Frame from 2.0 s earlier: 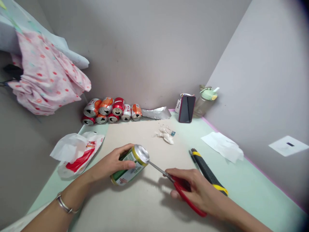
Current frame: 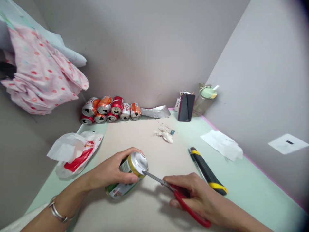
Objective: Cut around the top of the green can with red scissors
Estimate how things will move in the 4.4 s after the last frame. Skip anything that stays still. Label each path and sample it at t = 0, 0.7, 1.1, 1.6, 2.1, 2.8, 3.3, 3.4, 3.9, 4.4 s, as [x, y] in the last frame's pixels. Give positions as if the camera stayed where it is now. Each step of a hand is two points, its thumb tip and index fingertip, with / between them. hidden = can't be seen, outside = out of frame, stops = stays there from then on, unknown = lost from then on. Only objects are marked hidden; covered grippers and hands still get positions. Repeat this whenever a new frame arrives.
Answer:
green beer can: [127, 175] [126, 176] [127, 177] [132, 173] [137, 162] [136, 159] [136, 157] [136, 162] [131, 177] [132, 166]
red-handled scissors: [178, 193] [177, 191] [177, 192] [179, 194] [177, 184] [178, 183] [179, 184] [184, 190] [188, 195] [180, 183]
left hand: [139, 181]/[143, 160] [140, 177]/[144, 161] [141, 186]/[142, 166] [143, 178]/[144, 156] [142, 168]/[141, 147] [145, 168]/[139, 147] [143, 164]/[141, 143] [145, 168]/[143, 145] [145, 177]/[146, 158] [140, 164]/[140, 147]
right hand: [167, 202]/[179, 201] [167, 204]/[172, 196] [166, 205]/[170, 195] [171, 193]/[182, 200] [173, 181]/[178, 188] [170, 184]/[179, 187] [169, 189]/[178, 190] [170, 195]/[176, 194] [177, 207]/[180, 205] [168, 194]/[173, 184]

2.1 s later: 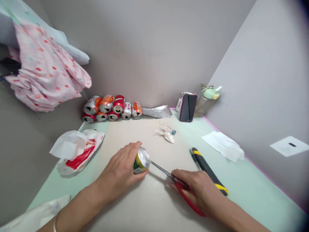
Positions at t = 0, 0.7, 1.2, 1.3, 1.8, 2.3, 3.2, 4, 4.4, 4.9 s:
green beer can: [139, 161] [138, 158] [138, 156] [138, 161] [133, 176] [134, 165] [136, 162] [136, 168] [136, 169] [137, 164]
red-handled scissors: [179, 184] [180, 183] [181, 184] [186, 190] [190, 195] [182, 183] [180, 185] stops
left hand: [144, 167]/[143, 146] [147, 167]/[141, 146] [145, 163]/[143, 142] [147, 167]/[145, 144] [148, 176]/[149, 157] [143, 163]/[142, 146] [146, 166]/[144, 147] [148, 172]/[148, 151] [148, 169]/[147, 152] [147, 170]/[146, 150]
right hand: [174, 181]/[179, 188] [171, 184]/[181, 187] [171, 188]/[180, 190] [173, 194]/[178, 194] [179, 207]/[182, 205] [170, 193]/[175, 183] [166, 196]/[181, 190] [166, 197]/[178, 193] [167, 198]/[177, 192] [167, 198]/[175, 191]

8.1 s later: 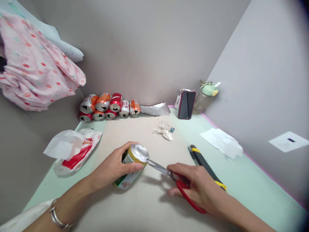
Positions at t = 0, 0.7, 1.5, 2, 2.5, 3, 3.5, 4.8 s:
green beer can: [131, 166] [129, 171] [129, 170] [131, 172] [130, 177] [130, 173] [131, 175] [130, 176]
red-handled scissors: [179, 180] [178, 180] [177, 180] [177, 181] [184, 194] [180, 190] [176, 183] [176, 185]
left hand: [146, 163]/[143, 151] [145, 161]/[143, 158] [144, 160]/[142, 156] [146, 164]/[143, 158] [147, 181]/[149, 164] [146, 171]/[145, 159] [147, 166]/[147, 152] [148, 176]/[146, 160]
right hand: [165, 192]/[170, 180] [166, 190]/[169, 177] [165, 191]/[169, 179] [165, 192]/[169, 181] [176, 214]/[172, 206] [165, 202]/[174, 197] [166, 200]/[168, 184] [165, 203]/[169, 187]

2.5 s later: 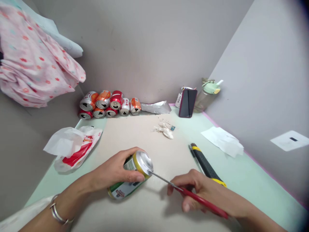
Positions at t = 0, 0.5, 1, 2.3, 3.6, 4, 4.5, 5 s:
green beer can: [131, 175] [130, 170] [131, 172] [131, 173] [138, 161] stops
red-handled scissors: [184, 192] [180, 188] [177, 181] [176, 183] [178, 184] [181, 187] [177, 180] [178, 182]
left hand: [148, 178]/[149, 162] [147, 169]/[146, 156] [148, 163]/[147, 150] [149, 173]/[147, 158] [144, 173]/[143, 152] [145, 173]/[144, 154] [146, 169]/[143, 151] [146, 168]/[144, 149]
right hand: [176, 211]/[173, 203] [166, 199]/[174, 194] [167, 198]/[169, 181] [166, 200]/[170, 185] [167, 189]/[169, 178] [166, 198]/[183, 196] [166, 189]/[171, 181] [167, 185]/[169, 179]

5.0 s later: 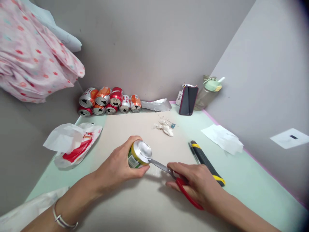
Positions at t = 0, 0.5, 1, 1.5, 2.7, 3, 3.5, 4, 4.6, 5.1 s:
green beer can: [139, 155] [137, 151] [134, 146] [122, 136] [124, 144] [127, 144] [125, 139] [128, 139] [147, 147] [145, 150]
red-handled scissors: [178, 179] [177, 177] [174, 171] [171, 167] [167, 166] [170, 162] [166, 162] [164, 172] [173, 160] [174, 166]
left hand: [146, 164]/[144, 146] [142, 156]/[141, 138] [135, 149]/[138, 133] [133, 138]/[122, 123] [120, 127]/[128, 127] [120, 127]/[126, 126] [117, 126]/[122, 122] [117, 126]/[122, 122] [135, 152]/[137, 131] [132, 151]/[138, 134]
right hand: [167, 181]/[169, 175] [165, 182]/[168, 172] [175, 175]/[168, 163] [175, 171]/[168, 166] [172, 167]/[164, 158] [172, 165]/[163, 155] [169, 167]/[161, 157] [167, 179]/[158, 167] [173, 164]/[172, 159] [176, 170]/[174, 166]

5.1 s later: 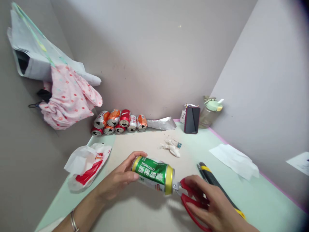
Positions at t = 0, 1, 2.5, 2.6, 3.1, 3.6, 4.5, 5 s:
green beer can: [153, 175] [155, 179] [155, 178] [156, 178] [153, 177] [157, 182] [155, 180] [153, 176]
red-handled scissors: [183, 193] [189, 195] [188, 192] [189, 192] [187, 191] [188, 194] [190, 190] [186, 191]
left hand: [142, 176]/[146, 157] [146, 185]/[151, 162] [148, 182]/[151, 161] [149, 183]/[151, 161] [148, 186]/[150, 161] [154, 187]/[153, 164] [155, 190]/[151, 165] [151, 183]/[147, 157]
right hand: [185, 198]/[183, 193] [191, 203]/[197, 198] [190, 198]/[195, 197] [191, 198]/[198, 197] [190, 199]/[195, 197] [190, 198]/[199, 200] [192, 195]/[201, 198] [188, 196]/[197, 198]

